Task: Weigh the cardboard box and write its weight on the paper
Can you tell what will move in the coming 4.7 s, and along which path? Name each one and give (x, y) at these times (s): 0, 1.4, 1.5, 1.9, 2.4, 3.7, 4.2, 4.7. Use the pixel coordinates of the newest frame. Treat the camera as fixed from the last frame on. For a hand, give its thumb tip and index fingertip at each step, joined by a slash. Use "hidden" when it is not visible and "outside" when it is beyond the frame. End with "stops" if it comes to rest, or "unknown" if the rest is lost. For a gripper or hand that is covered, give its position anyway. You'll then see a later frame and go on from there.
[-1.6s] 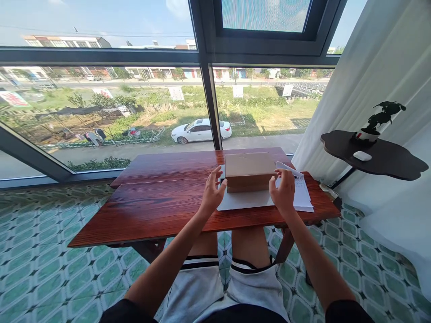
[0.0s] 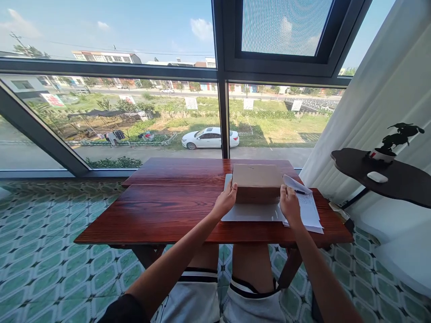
brown cardboard box: (258, 182) (255, 180) (252, 179) (240, 177) (218, 176) (188, 187) stops
left hand: (236, 183)/(232, 179) (231, 182)/(228, 177) (228, 182)/(226, 177) (216, 181)/(216, 175) (190, 182)/(193, 176) (159, 198)/(166, 192) (163, 202)/(169, 195) unknown
right hand: (283, 187)/(280, 186) (281, 183)/(277, 186) (279, 182)/(276, 184) (267, 180)/(264, 182) (245, 178)/(242, 183) (214, 187)/(213, 196) (215, 189)/(214, 199) (214, 190)/(213, 193)

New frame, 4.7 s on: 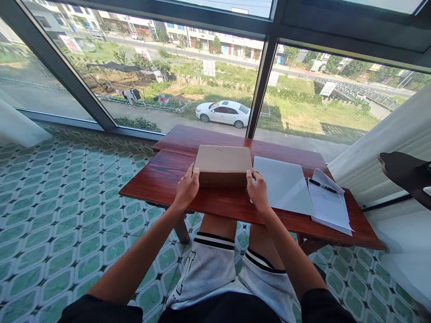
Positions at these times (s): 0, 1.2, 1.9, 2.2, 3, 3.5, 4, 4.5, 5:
black pen: (323, 186) (323, 186) (318, 184) (318, 188) (341, 196) stops
right hand: (249, 171)/(244, 173) (312, 179)/(308, 177) (327, 191)/(325, 185) (325, 191)/(323, 190) (341, 185)/(325, 188) (319, 189)/(324, 198) stops

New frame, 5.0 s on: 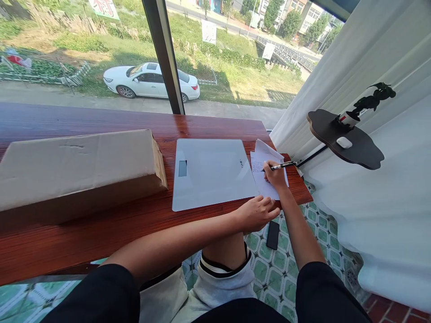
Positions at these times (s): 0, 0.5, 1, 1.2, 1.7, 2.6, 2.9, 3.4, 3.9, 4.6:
black pen: (280, 166) (278, 166) (280, 165) (279, 165) (276, 164) (264, 159) (265, 165) stops
left hand: (270, 218)/(277, 210) (269, 218)/(277, 210) (269, 218)/(277, 210) (269, 218)/(277, 210) (269, 218)/(277, 210) (269, 217)/(278, 211) (271, 222)/(280, 218) (221, 218)/(233, 216) (16, 245)/(16, 236) outside
right hand: (264, 163)/(265, 171) (263, 163)/(264, 171) (264, 163)/(265, 171) (264, 164)/(265, 172) (277, 158)/(278, 155) (277, 157)/(274, 158) (280, 157)/(274, 160) (276, 159)/(274, 163) (274, 159)/(273, 163) (273, 160)/(274, 163)

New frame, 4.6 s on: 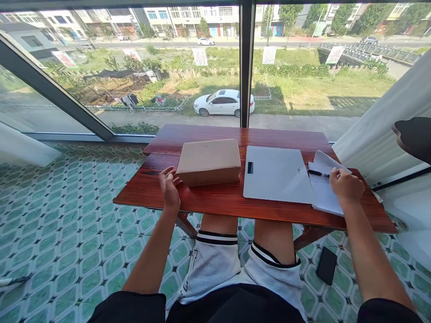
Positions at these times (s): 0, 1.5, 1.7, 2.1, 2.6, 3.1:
brown cardboard box: (209, 162) (208, 161) (209, 158) (225, 150) (263, 149) (287, 154)
right hand: (336, 172)/(337, 176) (236, 161)/(235, 156) (238, 159)/(235, 154) (259, 152)/(252, 150) (297, 153)/(286, 154) (325, 158)/(311, 165)

